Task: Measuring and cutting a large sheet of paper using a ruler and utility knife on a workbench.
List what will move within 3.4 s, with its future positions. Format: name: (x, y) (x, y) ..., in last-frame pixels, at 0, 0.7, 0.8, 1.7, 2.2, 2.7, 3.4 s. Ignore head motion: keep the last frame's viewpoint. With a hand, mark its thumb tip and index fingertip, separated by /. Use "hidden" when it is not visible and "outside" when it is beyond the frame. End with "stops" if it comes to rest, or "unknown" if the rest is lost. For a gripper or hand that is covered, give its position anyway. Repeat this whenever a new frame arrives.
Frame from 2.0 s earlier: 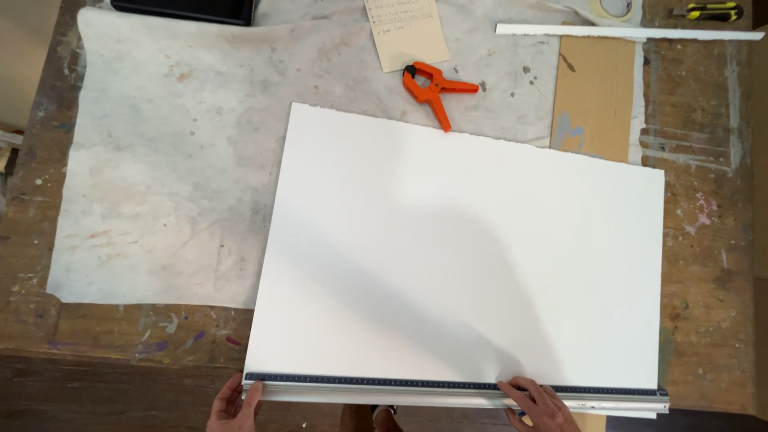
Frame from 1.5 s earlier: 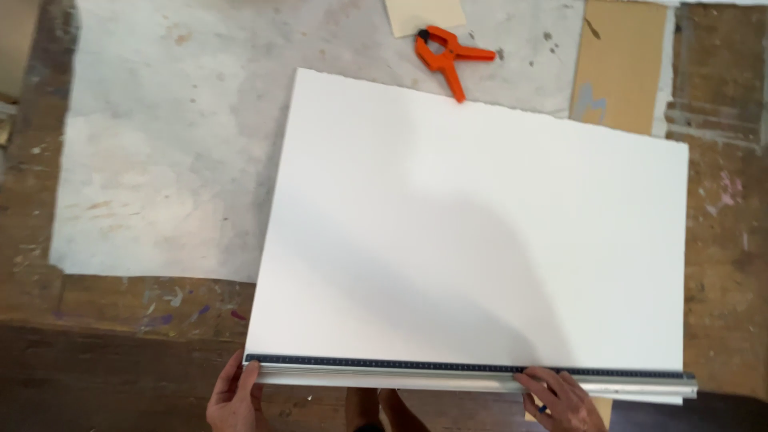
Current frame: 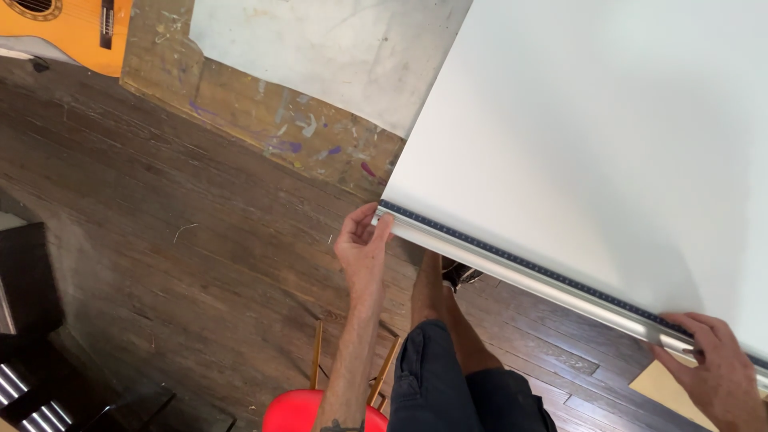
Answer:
long aluminium ruler with dark scale: (583, 299) (564, 282) (563, 282) (552, 276) (555, 278) stops
large white paper sheet: (624, 144) (600, 150) (599, 152) (587, 155) (588, 164) stops
left hand: (387, 216)/(377, 206) (402, 224)/(388, 191) (396, 217)/(387, 191) (382, 201)/(376, 166) (380, 200)/(387, 188) stops
right hand: (650, 348)/(662, 318) (646, 339)/(663, 309) (643, 338)/(662, 309) (638, 327)/(654, 302) (639, 329)/(651, 305) stops

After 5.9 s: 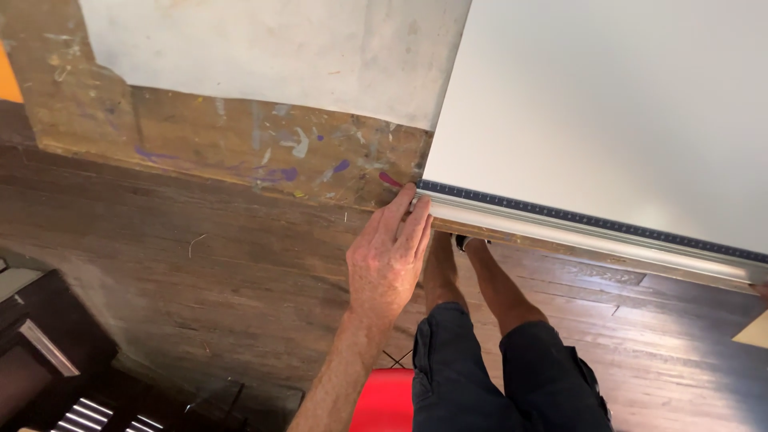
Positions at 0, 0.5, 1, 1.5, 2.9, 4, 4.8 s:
long aluminium ruler with dark scale: (624, 239) (642, 242) (701, 254) (741, 262) outside outside outside
left hand: (425, 215)/(427, 199) (426, 214)/(427, 201) (431, 211)/(432, 199) (436, 214)/(432, 204) (760, 281)/outside outside outside

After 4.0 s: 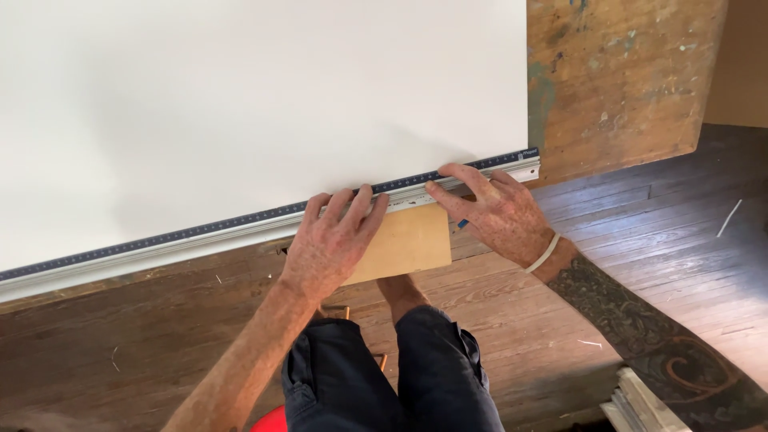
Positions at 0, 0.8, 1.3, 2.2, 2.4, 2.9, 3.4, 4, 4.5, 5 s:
long aluminium ruler with dark scale: (246, 230) (236, 227) (235, 222) (250, 218) stops
blue mechanical pencil: (464, 221) (447, 174) (453, 162) (446, 157) stops
right hand: (447, 199)/(426, 186) (419, 178)/(419, 171) (428, 172)/(421, 164) (420, 162)/(412, 157) stops

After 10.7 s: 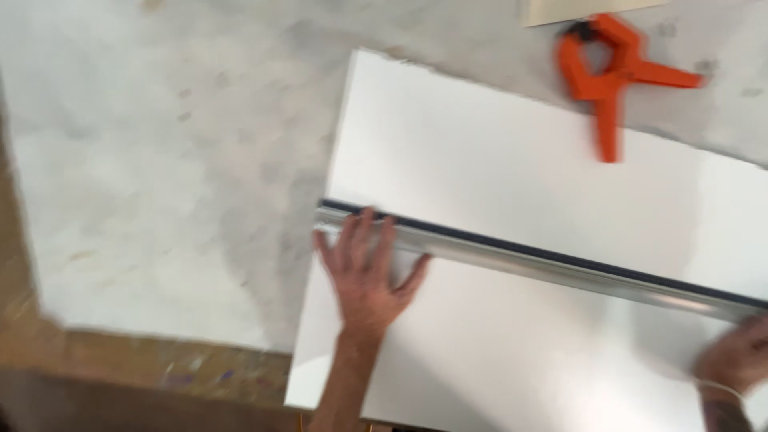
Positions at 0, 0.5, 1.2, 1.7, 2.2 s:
long aluminium ruler with dark scale: (570, 271) (610, 281) (611, 281) (586, 272) (640, 289)
left hand: (431, 252)/(391, 219) (443, 259)/(405, 225) (409, 253)/(385, 221) (365, 239)/(331, 232) (436, 260)/(418, 229)

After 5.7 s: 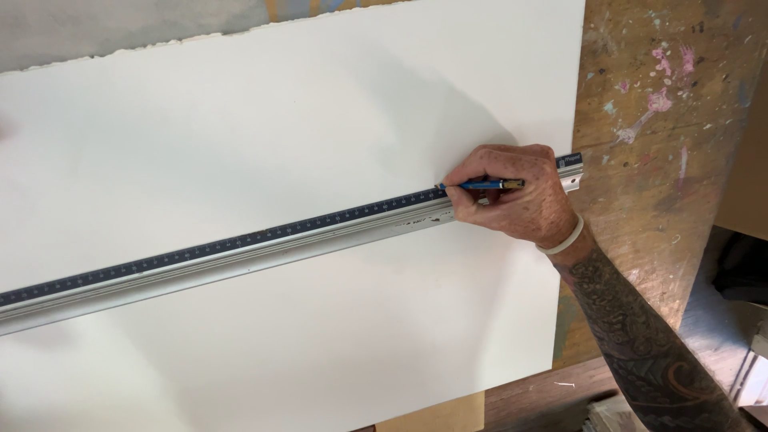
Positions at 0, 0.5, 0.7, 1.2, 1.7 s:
long aluminium ruler with dark scale: hidden hidden hidden (235, 247) (180, 273)
blue mechanical pencil: (484, 185) (481, 185) (487, 179) (121, 155) outside
right hand: (447, 183)/(447, 181) (445, 182)/(445, 181) (444, 180)/(442, 173) (42, 199)/(60, 148) outside

